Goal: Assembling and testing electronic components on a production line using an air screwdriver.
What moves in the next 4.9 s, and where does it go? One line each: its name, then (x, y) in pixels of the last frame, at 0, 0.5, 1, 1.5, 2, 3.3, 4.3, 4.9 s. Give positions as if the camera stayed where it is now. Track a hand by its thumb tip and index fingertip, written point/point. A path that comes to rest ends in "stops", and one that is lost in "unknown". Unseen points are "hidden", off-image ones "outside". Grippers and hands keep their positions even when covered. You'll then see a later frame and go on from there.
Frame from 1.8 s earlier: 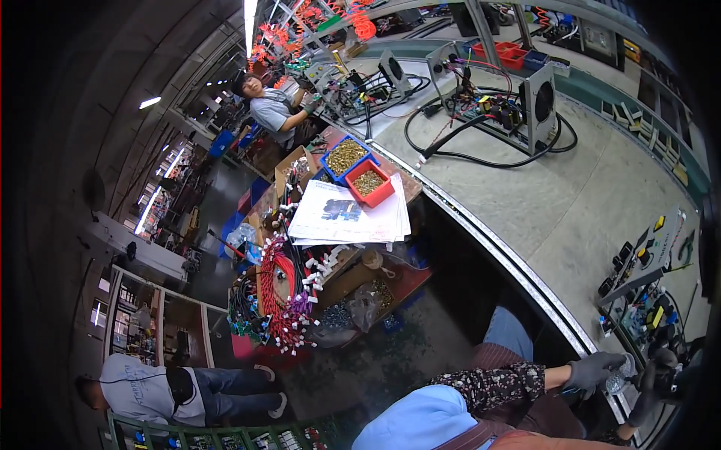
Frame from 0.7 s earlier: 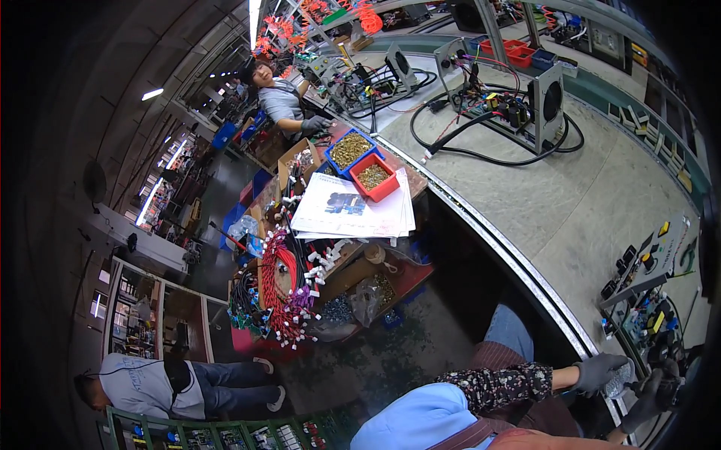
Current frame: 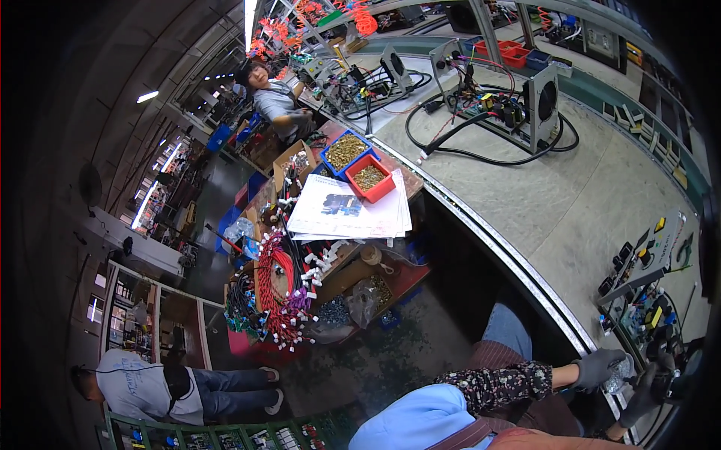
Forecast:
left hand: (609, 372)/(624, 356) (600, 364)/(615, 344) (604, 369)/(621, 351) (622, 360)/(620, 359) (606, 361)/(606, 360) (601, 373)/(594, 376) (612, 352)/(604, 364) (615, 334)/(612, 356)
right hand: (653, 367)/(664, 360) (646, 362)/(660, 354) (651, 369)/(665, 361) (654, 370)/(667, 360) (630, 372)/(639, 369) unknown

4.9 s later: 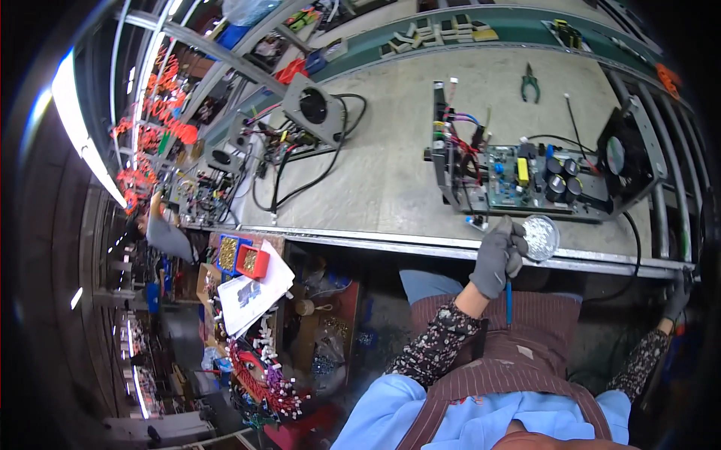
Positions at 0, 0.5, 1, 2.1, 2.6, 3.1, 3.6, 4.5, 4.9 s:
small round dish of screws: (537, 238) (544, 234) (546, 233) (522, 252) (562, 196) (524, 43) (525, 42) (532, 36) (532, 36)
blue-handled hand screwdriver: (508, 287) (526, 276) (545, 271) (594, 241) (647, 260) (626, 258) (617, 227) (576, 143) hidden
left hand: (506, 216)/(523, 232) (501, 214)/(523, 215) (526, 213)/(544, 212) (531, 276)/(508, 232) (573, 221)/(549, 162) (537, 51)/(505, 34) (541, 53)/(511, 31) (583, 114)/(584, 117) (498, 48)/(492, 49)
right hand: (681, 278)/(686, 269) (676, 282)/(679, 281) (553, 296)/(545, 287) (594, 256)/(586, 245) (636, 268)/(635, 250) (617, 264)/(627, 257) (607, 289)/(610, 290) (579, 204)/(601, 172) (589, 253)/(601, 240)

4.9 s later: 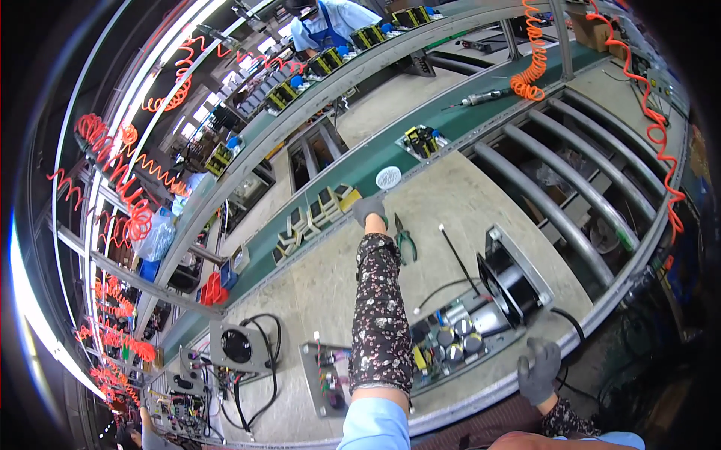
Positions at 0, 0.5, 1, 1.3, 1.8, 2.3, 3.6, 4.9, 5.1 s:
open metal chassis with circuit board and fan: (426, 354) (426, 354) (426, 354) (426, 354) (435, 346) (440, 338) (439, 339) (437, 343) (436, 345)
black sleeved cable with white connector: (457, 258) (457, 258) (457, 258) (457, 258) (465, 236) (473, 284) (455, 318) hidden hidden
left hand: (381, 200)/(377, 202) (393, 185)/(386, 183) (346, 157)/(346, 150) (295, 289)/(276, 254) (399, 377)/(387, 371) (402, 377)/(388, 365) (402, 390)/(386, 371) (400, 389)/(389, 375) (399, 390)/(388, 376)
right hand: (529, 359)/(536, 343) (537, 372)/(535, 364) (526, 354)/(525, 350) (529, 350)/(528, 344) (473, 261)/(476, 257) (457, 290)/(442, 273) (449, 314)/(443, 308) (451, 307)/(459, 301) (452, 308)/(458, 301)

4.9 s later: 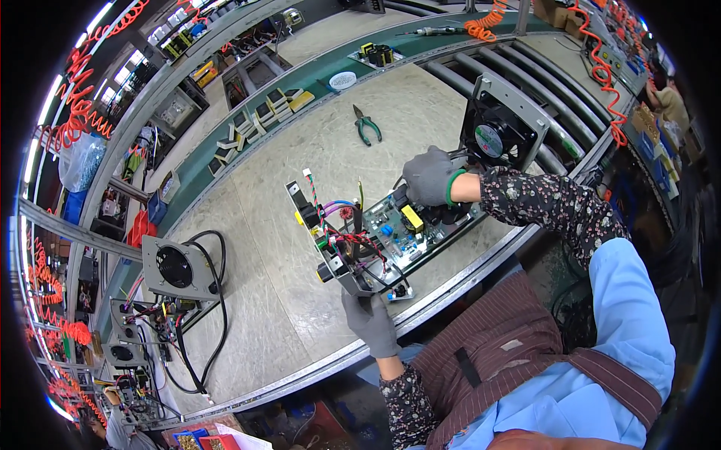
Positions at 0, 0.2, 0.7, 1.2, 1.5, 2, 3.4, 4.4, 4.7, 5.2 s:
open metal chassis with circuit board and fan: (413, 220) (414, 221) (414, 222) (414, 223) (416, 225) (411, 223) (410, 234) (409, 243) stops
thin black fan wire with white connector: (398, 181) (398, 181) (398, 181) (398, 181) (401, 177) (408, 170) (452, 143) (452, 151) stops
left hand: (376, 296)/(358, 281) (375, 296)/(359, 282) (375, 296)/(361, 283) (374, 296)/(360, 284) (378, 302)/(352, 286) (373, 299)/(355, 284) (371, 312)/(342, 293) (369, 318)/(336, 305) (367, 321)/(336, 308) (372, 313)/(336, 311)
right hand: (415, 190)/(420, 185) (415, 191)/(419, 186) (416, 192)/(419, 186) (420, 195)/(420, 190) (420, 199)/(420, 194) (405, 151)/(406, 149) (430, 175)/(430, 176) (428, 184)/(429, 180) (432, 186)/(431, 186) (430, 184)/(429, 179)

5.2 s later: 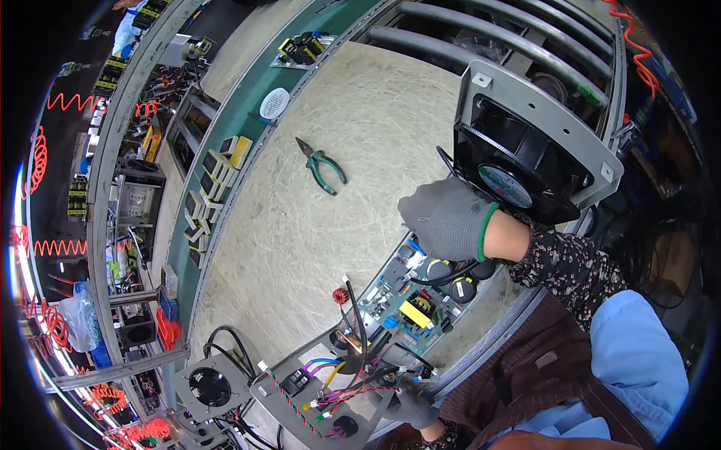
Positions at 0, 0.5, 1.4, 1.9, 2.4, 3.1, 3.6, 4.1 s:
open metal chassis with circuit board and fan: (420, 313) (418, 311) (417, 312) (417, 314) (420, 311) (419, 308) (418, 311) (410, 299)
left hand: (399, 384)/(366, 379) (398, 381)/(364, 376) (396, 386)/(362, 380) (392, 382)/(360, 380) (399, 380)/(361, 378) (398, 378)/(365, 375) (403, 380)/(368, 369) (407, 366)/(383, 350)
right hand: (425, 233)/(423, 222) (424, 227)/(424, 218) (420, 233)/(421, 224) (423, 241)/(422, 230) (417, 241)/(417, 232) (424, 226)/(424, 221) (425, 229)/(429, 225) (417, 206)/(421, 200)

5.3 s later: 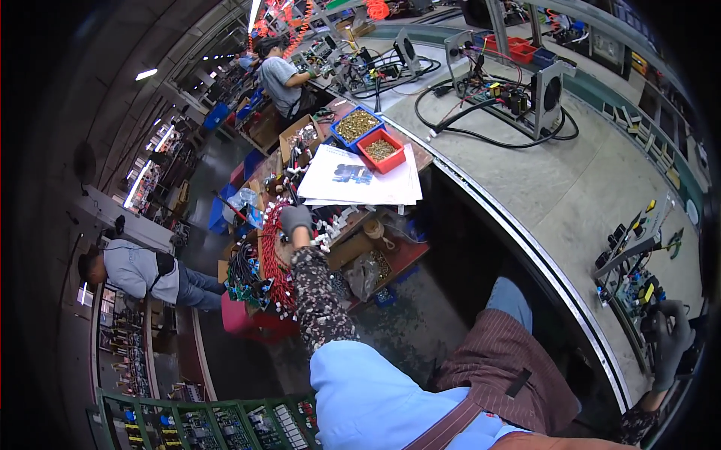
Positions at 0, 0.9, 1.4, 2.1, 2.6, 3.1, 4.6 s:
open metal chassis with circuit board and fan: (644, 295) (644, 295) (644, 295) (640, 299) (636, 308) (633, 314) (646, 301)
red and black wire harness with white plugs: hidden (574, 366) (610, 371) (633, 410) (630, 415) (627, 416) (605, 385)
left hand: (296, 208)/(292, 213) (570, 352)/(574, 354) (611, 357)/(615, 350) (600, 274)/(595, 251) (594, 289)/(600, 271) (591, 299)/(598, 277) (527, 254)/(524, 242)
right hand: (665, 315)/(668, 311) (568, 384)/(591, 344) (608, 370)/(619, 354) (641, 348)/(642, 356) (639, 354)/(640, 362) (635, 358)/(638, 363) (658, 361)/(665, 359)

